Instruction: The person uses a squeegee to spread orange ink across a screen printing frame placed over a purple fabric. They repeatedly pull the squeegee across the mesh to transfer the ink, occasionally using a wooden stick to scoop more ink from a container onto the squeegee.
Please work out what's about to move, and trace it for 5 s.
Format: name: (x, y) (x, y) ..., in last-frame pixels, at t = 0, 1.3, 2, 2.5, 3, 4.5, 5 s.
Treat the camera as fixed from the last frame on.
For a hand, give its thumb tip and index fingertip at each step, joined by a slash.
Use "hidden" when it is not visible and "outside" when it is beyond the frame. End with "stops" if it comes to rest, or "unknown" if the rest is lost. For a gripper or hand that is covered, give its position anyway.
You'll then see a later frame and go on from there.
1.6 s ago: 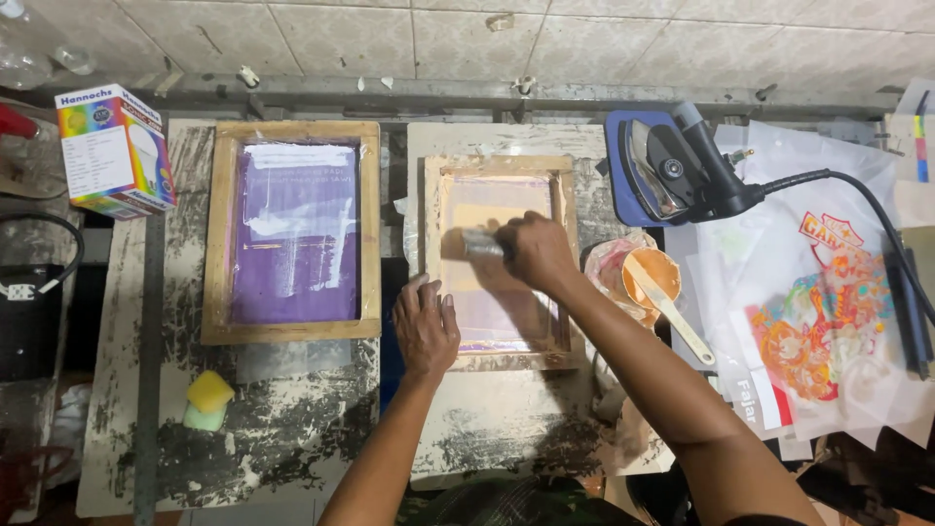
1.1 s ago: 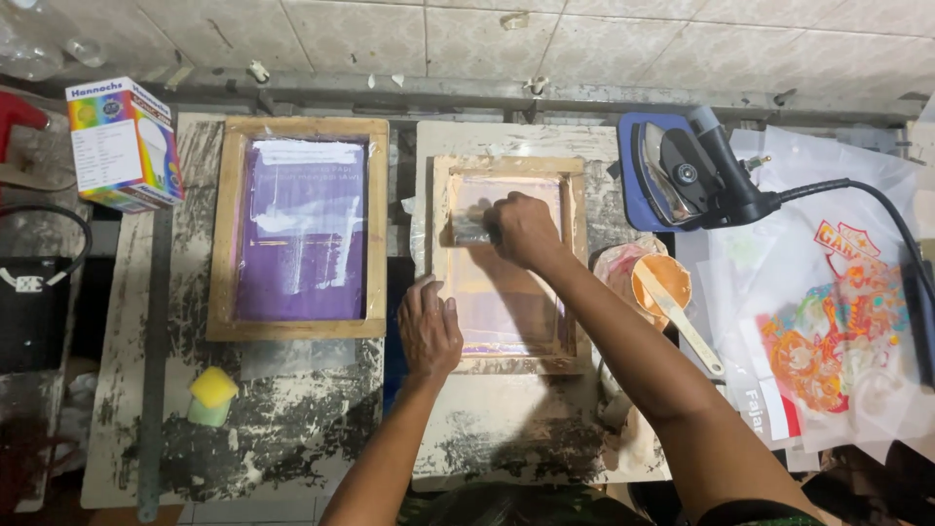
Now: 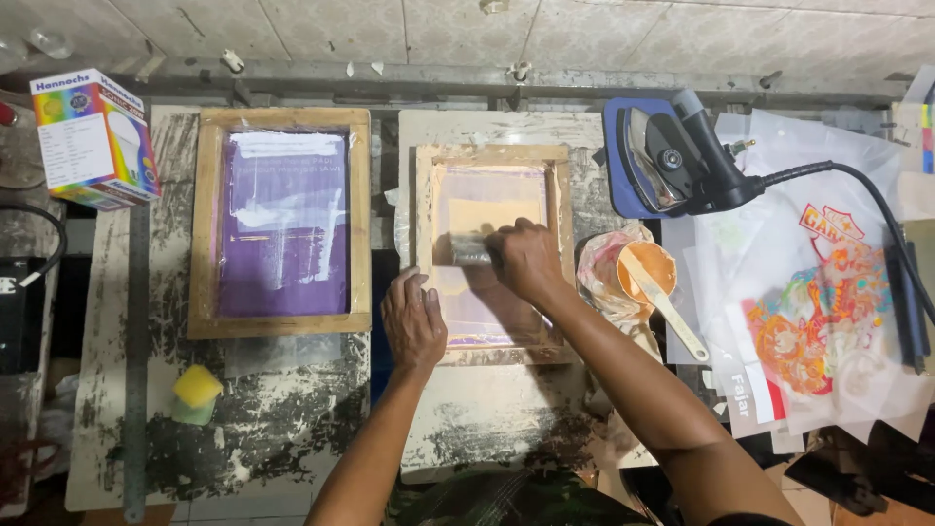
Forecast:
dark ink-stained squeegee: (482, 248) (486, 248) (490, 269) (479, 194) (482, 302) (485, 292) (491, 264)
right hand: (498, 259)/(500, 260) (484, 261)/(486, 259) (503, 286)/(501, 278) (482, 212)/(484, 205) (491, 314)/(495, 312) (505, 307)/(506, 297) (499, 275)/(500, 273)

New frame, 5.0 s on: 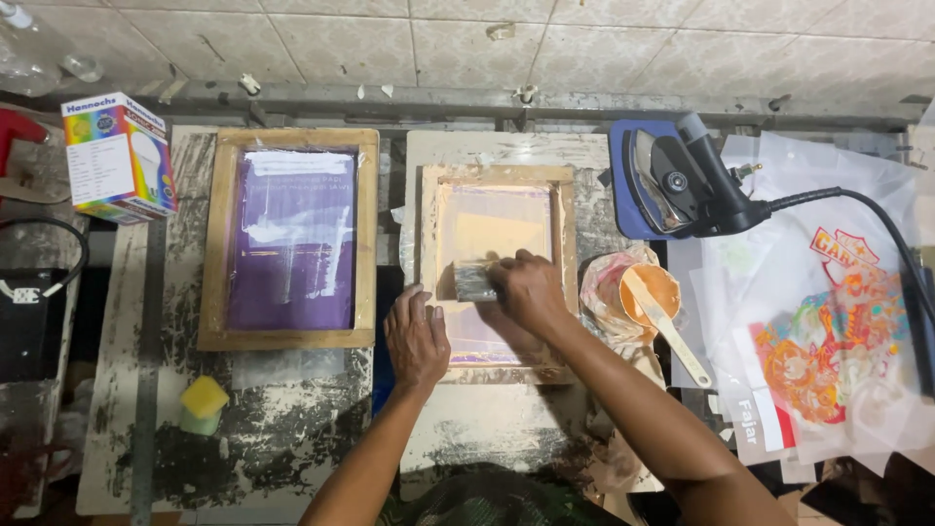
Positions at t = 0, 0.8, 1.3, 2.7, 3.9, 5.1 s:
dark ink-stained squeegee: (494, 281) (492, 312) (491, 285) (495, 261) (492, 311) (477, 313)
left hand: (437, 308)/(431, 298) (436, 309)/(430, 297) (438, 309)/(430, 297) (432, 308)/(429, 296) (429, 309)/(427, 296) (416, 316)/(421, 294)
right hand: (502, 292)/(502, 290) (506, 328)/(506, 324) (495, 296)/(495, 294) (497, 275)/(492, 272) (512, 327)/(512, 319) (491, 322)/(491, 319)

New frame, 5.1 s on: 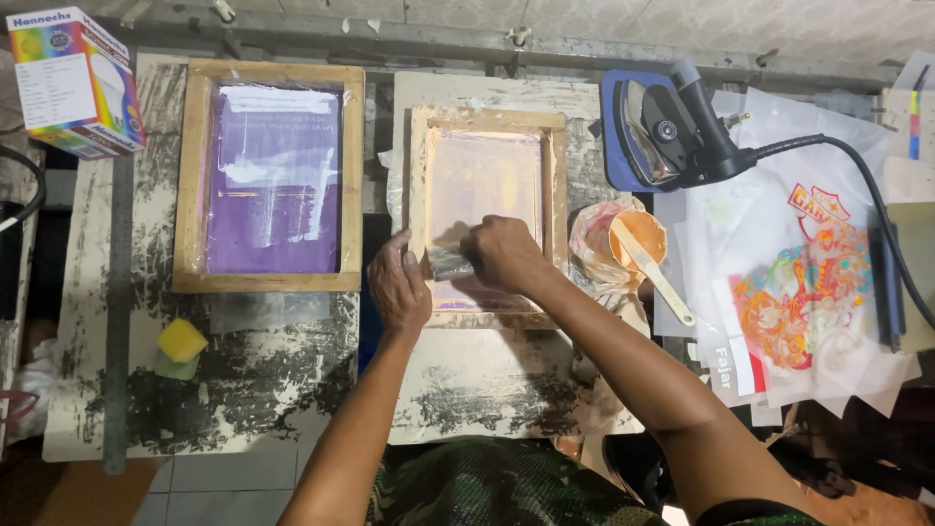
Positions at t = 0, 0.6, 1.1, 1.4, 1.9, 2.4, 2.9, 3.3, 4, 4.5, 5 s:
dark ink-stained squeegee: (466, 259) (539, 210) (532, 235) (491, 238) (510, 249) (541, 242) (487, 242) (475, 236) (489, 233) (484, 235) (480, 243)
flat wooden stick: (652, 272) (652, 272) (652, 272) (652, 272) (652, 272) (652, 272) (648, 264) (695, 261) (599, 306) (591, 300) (588, 279)
left hand: (406, 254)/(410, 233) (424, 259)/(414, 248) (536, 249)/(517, 256) (469, 222)/(469, 224) (483, 238)/(487, 239) (511, 251)/(517, 259) (457, 223)/(456, 226) (444, 208)/(449, 200) (456, 201)/(459, 202) (452, 202)/(458, 206) (447, 212)/(454, 214)
right hand: (480, 268)/(480, 264) (538, 229)/(539, 215) (523, 244)/(530, 251) (532, 373)/(525, 352) (479, 365)/(506, 289) (494, 311)/(497, 270) (650, 293)/(676, 257) (722, 290)/(717, 281) (649, 323)/(629, 330) (633, 316)/(614, 314) (633, 295)/(627, 308)

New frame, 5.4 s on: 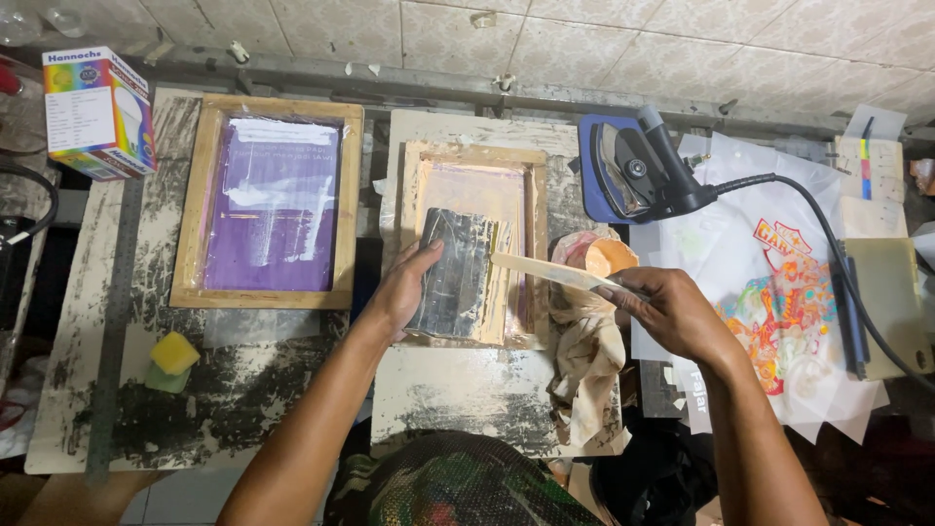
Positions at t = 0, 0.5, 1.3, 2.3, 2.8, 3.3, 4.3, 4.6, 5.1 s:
dark ink-stained squeegee: (460, 276) (443, 290) (409, 302) (413, 291) (417, 292) (403, 290) (554, 266) (469, 268) (446, 276)
flat wooden stick: (565, 275) (557, 239) (485, 240) (564, 273) (567, 285) (633, 293) (622, 300) stops
left hand: (430, 248)/(438, 249) (424, 258)/(424, 256) (375, 279)/(384, 276) (423, 297)/(458, 294) (421, 296)/(453, 296) (394, 263)/(367, 266) (452, 313)/(454, 318) (393, 281)/(390, 272) (393, 284)/(396, 273)
right hand: (604, 295)/(604, 306) (583, 256)/(588, 251) (498, 287)/(492, 260) (593, 322)/(581, 294) (584, 326)/(577, 306) (651, 324)/(640, 305) (557, 245)/(559, 246) (448, 264)/(476, 256) (430, 271)/(459, 258)

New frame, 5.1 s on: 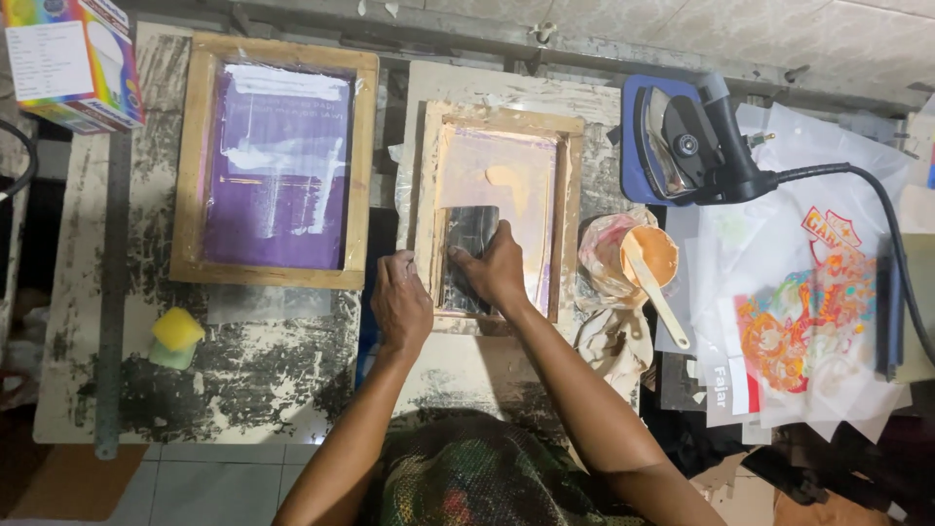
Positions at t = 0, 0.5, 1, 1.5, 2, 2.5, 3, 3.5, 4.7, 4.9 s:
dark ink-stained squeegee: (467, 260) (511, 250) (553, 214) (513, 231) (483, 251) (483, 245) (494, 265) (492, 269) (478, 248) (468, 237)
flat wooden stick: (656, 294) (656, 294) (656, 294) (656, 294) (656, 293) (703, 280) (623, 239) (612, 241) (592, 330) (591, 356)
left hand: (410, 266)/(413, 254) (405, 268)/(408, 256) (406, 268)/(410, 256) (523, 262)/(504, 231) (441, 226)/(436, 219) (446, 212)/(426, 202) (475, 222)/(455, 219) (471, 223)/(455, 219) (461, 204)/(448, 206) (445, 195)/(433, 197)
right hand: (451, 254)/(483, 240) (496, 253)/(527, 230) (537, 214)/(568, 191) (490, 256)/(516, 232) (650, 317)/(687, 291) (748, 329)/(749, 328) (680, 290)/(665, 265) (677, 283)/(660, 262) (663, 370)/(639, 353) (647, 381)/(623, 368)

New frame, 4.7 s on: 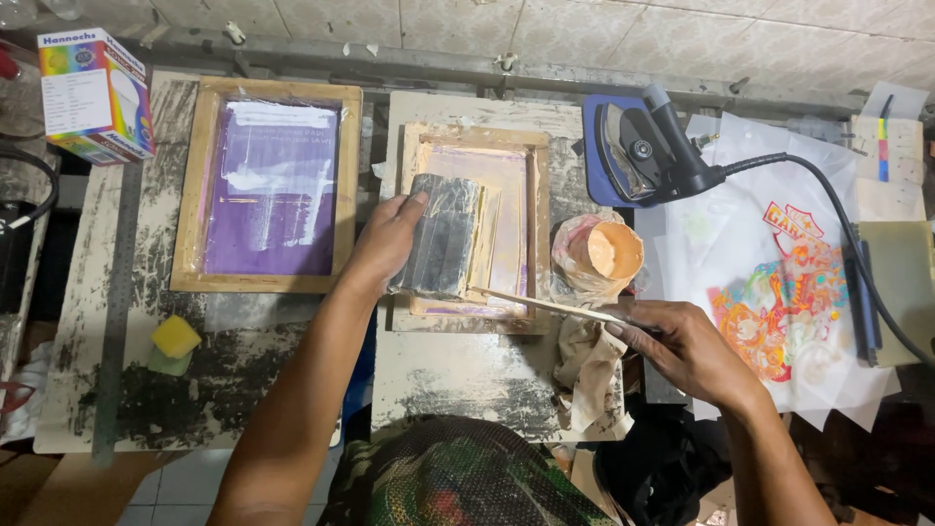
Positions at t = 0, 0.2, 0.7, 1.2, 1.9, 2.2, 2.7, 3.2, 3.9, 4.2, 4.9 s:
dark ink-stained squeegee: (446, 238) (435, 228) (395, 229) (385, 230) (399, 244) (417, 258) (417, 272) (414, 268) (410, 268) (424, 270) (525, 279)
flat wooden stick: (552, 305) (555, 331) (492, 238) (468, 229) (546, 282) (635, 298) (529, 233) (509, 228) (528, 290) (641, 278) (617, 274)
left hand: (425, 196)/(418, 205) (409, 187)/(404, 196) (362, 193)/(353, 200) (352, 206)/(350, 208) (372, 205)/(363, 211) (390, 218)/(375, 220) (390, 234)/(374, 240) (386, 230)/(376, 237) (383, 231)/(365, 238) (398, 233)/(377, 239) (469, 298)/(480, 298)
right hand: (613, 330)/(591, 317) (602, 344)/(581, 335) (520, 287)/(513, 256) (478, 300)/(481, 252) (588, 316)/(570, 314) (682, 340)/(656, 329) (525, 277)/(533, 247) (503, 280)/(505, 281) (536, 338)/(533, 313) (655, 331)/(655, 307) (498, 337)/(515, 295)

